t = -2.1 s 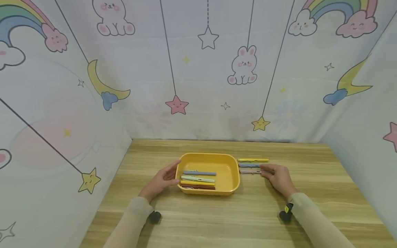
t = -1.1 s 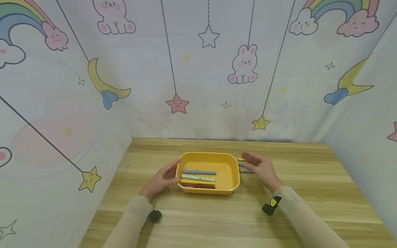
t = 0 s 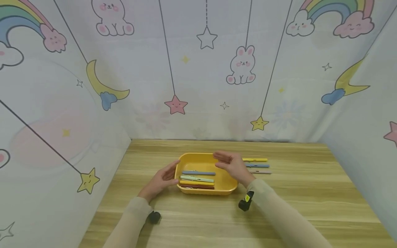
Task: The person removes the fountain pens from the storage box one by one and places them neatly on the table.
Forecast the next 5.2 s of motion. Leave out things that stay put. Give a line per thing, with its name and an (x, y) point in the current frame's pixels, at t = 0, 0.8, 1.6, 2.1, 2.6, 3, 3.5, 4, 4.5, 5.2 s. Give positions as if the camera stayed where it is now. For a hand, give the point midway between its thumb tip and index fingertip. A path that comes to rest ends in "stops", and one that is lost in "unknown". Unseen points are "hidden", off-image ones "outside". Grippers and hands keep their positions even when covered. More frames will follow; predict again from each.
blue fountain pen: (199, 173) (199, 173) (199, 173) (199, 173) (200, 172) (201, 172) (201, 169) (202, 167) stops
right hand: (211, 157) (202, 161) (201, 168) (202, 171) (202, 171) (202, 169) (203, 166) (203, 165) (203, 163) (206, 162)

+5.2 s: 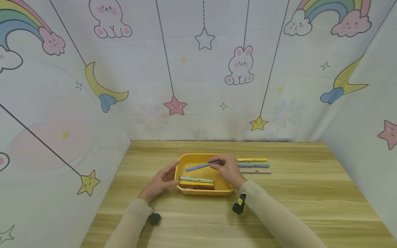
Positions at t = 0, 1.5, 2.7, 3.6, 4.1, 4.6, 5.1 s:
blue fountain pen: (203, 165) (232, 162) (258, 171) (257, 178) stops
right hand: (205, 163) (235, 160) (260, 168) (258, 176) stops

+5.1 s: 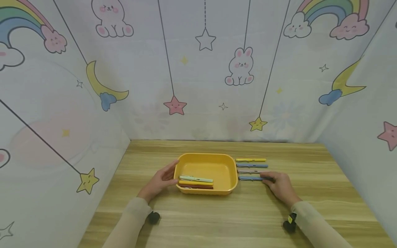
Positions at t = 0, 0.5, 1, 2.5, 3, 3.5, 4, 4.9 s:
right hand: (256, 176) (257, 172) (248, 163) (206, 162) (199, 171) stops

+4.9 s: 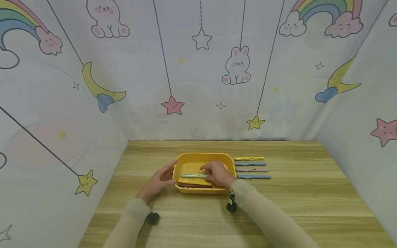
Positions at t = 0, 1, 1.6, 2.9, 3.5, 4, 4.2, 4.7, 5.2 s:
mint green fountain pen: (197, 176) (197, 170) (199, 167) (216, 162) (230, 165) (244, 167) (252, 169) (258, 177) (256, 182)
right hand: (199, 173) (199, 167) (200, 164) (219, 162) (233, 163) (248, 165) (255, 167) (261, 174) (257, 179)

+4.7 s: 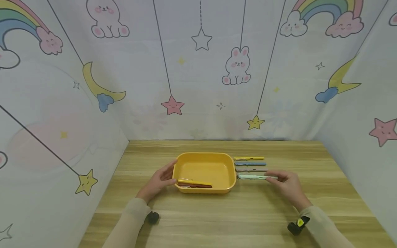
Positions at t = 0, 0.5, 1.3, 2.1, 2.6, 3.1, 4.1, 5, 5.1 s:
mint green fountain pen: (257, 177) (256, 182) (256, 185) stops
right hand: (261, 175) (257, 179) (256, 183) (257, 182) (257, 181) (253, 174) (230, 165) (205, 167) (203, 167)

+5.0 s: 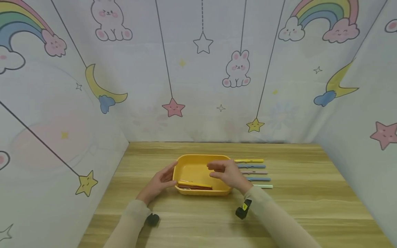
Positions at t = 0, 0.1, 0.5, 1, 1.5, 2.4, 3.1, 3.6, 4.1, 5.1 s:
yellow fountain pen: (195, 184) (195, 184) (195, 184) (195, 184) (195, 183) (196, 183) (196, 182) (198, 179) (200, 172) (225, 166)
right hand: (205, 168) (203, 169) (199, 172) (197, 177) (196, 180) (197, 179) (198, 179) (199, 175) (202, 169) (229, 164)

